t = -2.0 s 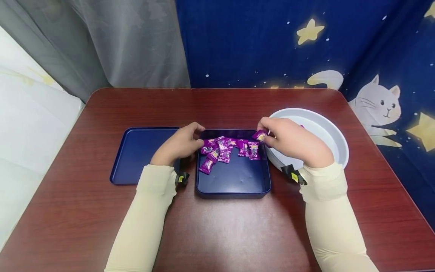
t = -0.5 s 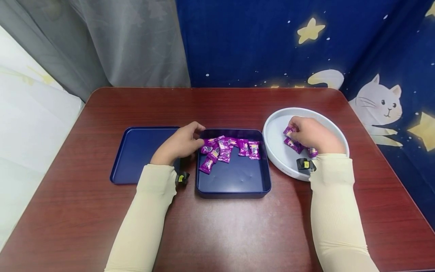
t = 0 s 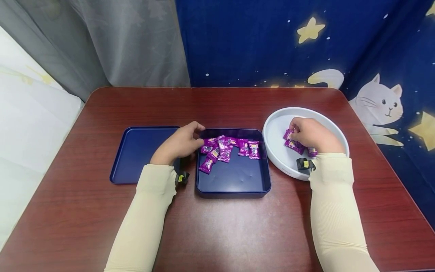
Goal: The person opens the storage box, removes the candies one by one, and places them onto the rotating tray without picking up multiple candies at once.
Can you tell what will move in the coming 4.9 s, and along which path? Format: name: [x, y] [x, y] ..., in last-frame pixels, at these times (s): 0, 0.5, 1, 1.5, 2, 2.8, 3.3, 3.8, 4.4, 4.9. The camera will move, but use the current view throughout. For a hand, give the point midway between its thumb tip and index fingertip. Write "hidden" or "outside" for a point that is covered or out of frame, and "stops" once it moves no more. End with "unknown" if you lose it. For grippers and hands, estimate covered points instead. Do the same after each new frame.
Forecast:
purple wrapped candy: [288, 134] [282, 135] [277, 132] stops
right hand: [288, 135] [289, 134] [288, 129] [285, 127] [279, 125] [251, 132] [226, 138] [214, 145] [214, 148] [216, 147]

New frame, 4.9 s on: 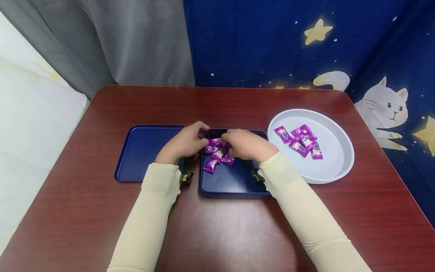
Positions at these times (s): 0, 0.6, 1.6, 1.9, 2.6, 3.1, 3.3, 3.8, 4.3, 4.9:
purple wrapped candy: [226, 147] [231, 144] [238, 141] [242, 142] [259, 134] [280, 128] [285, 128] [295, 131] [295, 133] [292, 136]
right hand: [221, 150] [225, 146] [234, 141] [237, 139] [257, 134] [278, 127] [284, 127] [291, 131] stops

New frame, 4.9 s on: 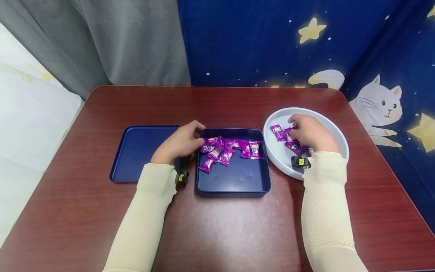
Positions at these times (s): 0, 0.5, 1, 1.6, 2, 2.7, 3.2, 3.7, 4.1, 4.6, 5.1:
purple wrapped candy: [245, 150] [245, 150] [245, 150] [245, 150] [245, 150] [245, 150] [245, 150] [245, 150] [245, 150] [245, 150] [238, 156]
right hand: [286, 129] [286, 127] [275, 126] [257, 130] [247, 134] [230, 143] [222, 147] [223, 147] [225, 148] [229, 148] [232, 150]

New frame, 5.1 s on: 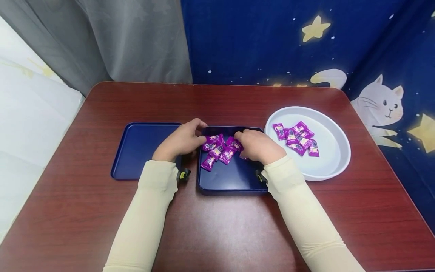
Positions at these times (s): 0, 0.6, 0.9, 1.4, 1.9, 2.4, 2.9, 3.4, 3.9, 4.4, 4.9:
purple wrapped candy: [243, 155] [243, 154] [244, 150] [245, 146] [245, 145] [252, 142] [261, 137] [273, 132] [287, 131] [294, 132] [296, 134]
right hand: [234, 149] [235, 141] [238, 141] [242, 142] [241, 139] [250, 135] [260, 132] [273, 127] [288, 126] [296, 129] [296, 131]

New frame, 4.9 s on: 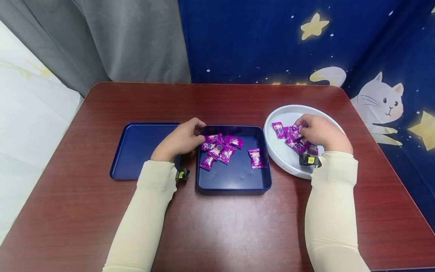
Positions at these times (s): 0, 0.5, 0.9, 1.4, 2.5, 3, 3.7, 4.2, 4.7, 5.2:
right hand: [295, 129] [294, 126] [292, 123] [280, 122] [246, 129] [228, 140] [224, 147] [231, 150] stops

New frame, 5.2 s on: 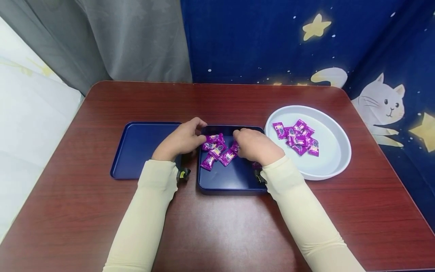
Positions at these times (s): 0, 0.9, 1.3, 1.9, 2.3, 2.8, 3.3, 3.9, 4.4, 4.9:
purple wrapped candy: [236, 146] [241, 140] [256, 133] [283, 124] [291, 124] [296, 125] [298, 126] [296, 128] [297, 125] [299, 122]
right hand: [233, 146] [237, 141] [252, 135] [279, 126] [288, 127] [291, 126] [295, 128] [292, 132] [291, 130] [290, 125]

